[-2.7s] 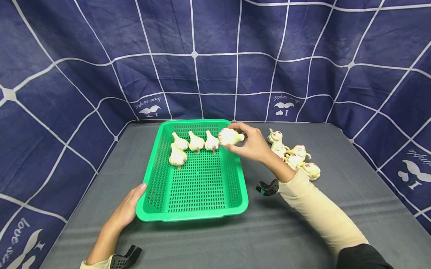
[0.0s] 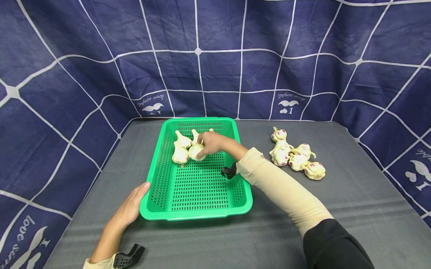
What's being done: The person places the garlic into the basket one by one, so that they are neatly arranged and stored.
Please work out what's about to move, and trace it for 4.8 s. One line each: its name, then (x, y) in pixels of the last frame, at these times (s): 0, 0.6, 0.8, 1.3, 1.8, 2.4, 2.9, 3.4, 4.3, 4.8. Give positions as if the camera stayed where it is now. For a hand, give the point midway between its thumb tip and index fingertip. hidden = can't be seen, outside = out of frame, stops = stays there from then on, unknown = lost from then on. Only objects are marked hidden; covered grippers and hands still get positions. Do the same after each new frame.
right hand: (194, 151) (195, 155) (195, 156) (195, 154) (196, 151) (195, 152) (196, 153) (195, 148) (214, 139) (226, 140)

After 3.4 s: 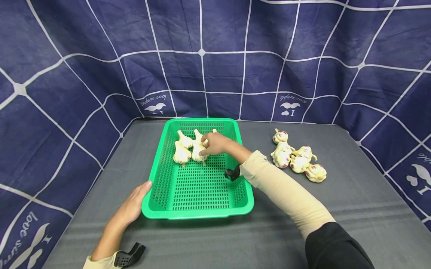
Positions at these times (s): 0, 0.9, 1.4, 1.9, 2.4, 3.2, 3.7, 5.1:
right hand: (196, 148) (216, 140) (228, 141) (252, 142) (271, 146) (282, 157) (282, 161) (274, 156)

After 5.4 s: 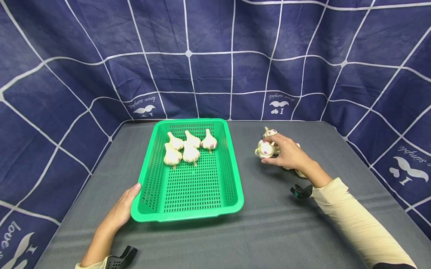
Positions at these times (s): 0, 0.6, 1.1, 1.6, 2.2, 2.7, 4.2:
white garlic bulb: (266, 149) (265, 146) (258, 142) (251, 135) (236, 134) (222, 136) (207, 144)
right hand: (262, 153) (261, 150) (255, 142) (253, 129) (236, 139) (219, 139) (208, 149)

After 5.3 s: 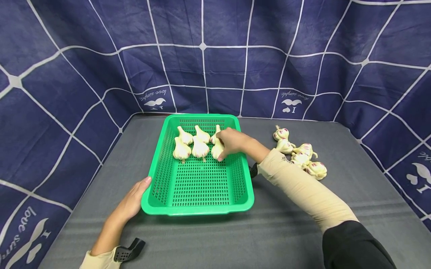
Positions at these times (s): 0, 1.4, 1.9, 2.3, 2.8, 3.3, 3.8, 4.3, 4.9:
right hand: (216, 153) (212, 141) (217, 140) (223, 141) (234, 141) (252, 137) (269, 140) (288, 145) (307, 151)

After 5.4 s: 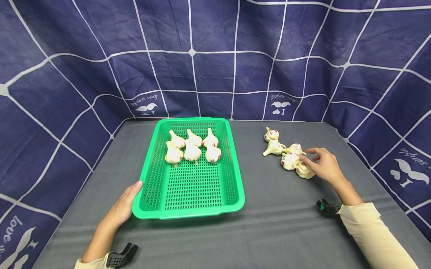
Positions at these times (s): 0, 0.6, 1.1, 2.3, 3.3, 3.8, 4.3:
white garlic bulb: (305, 170) (305, 170) (311, 168) (312, 158) (299, 156) (292, 153) (282, 150)
right hand: (305, 155) (305, 160) (310, 159) (311, 156) (295, 154) (289, 151) (275, 151)

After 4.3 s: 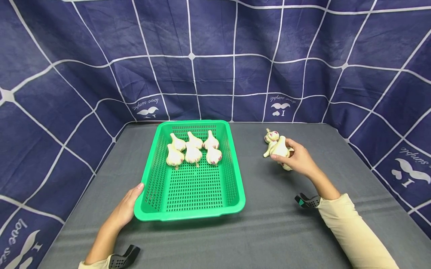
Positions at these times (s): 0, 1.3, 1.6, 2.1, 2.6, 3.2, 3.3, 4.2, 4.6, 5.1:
white garlic bulb: (279, 150) (261, 145) (255, 142) (245, 139) (232, 139) (214, 141) (212, 141) (193, 149) (186, 156) (176, 164)
right hand: (275, 152) (259, 143) (253, 140) (244, 137) (230, 136) (210, 135) (208, 136) (189, 148) (182, 155) (172, 163)

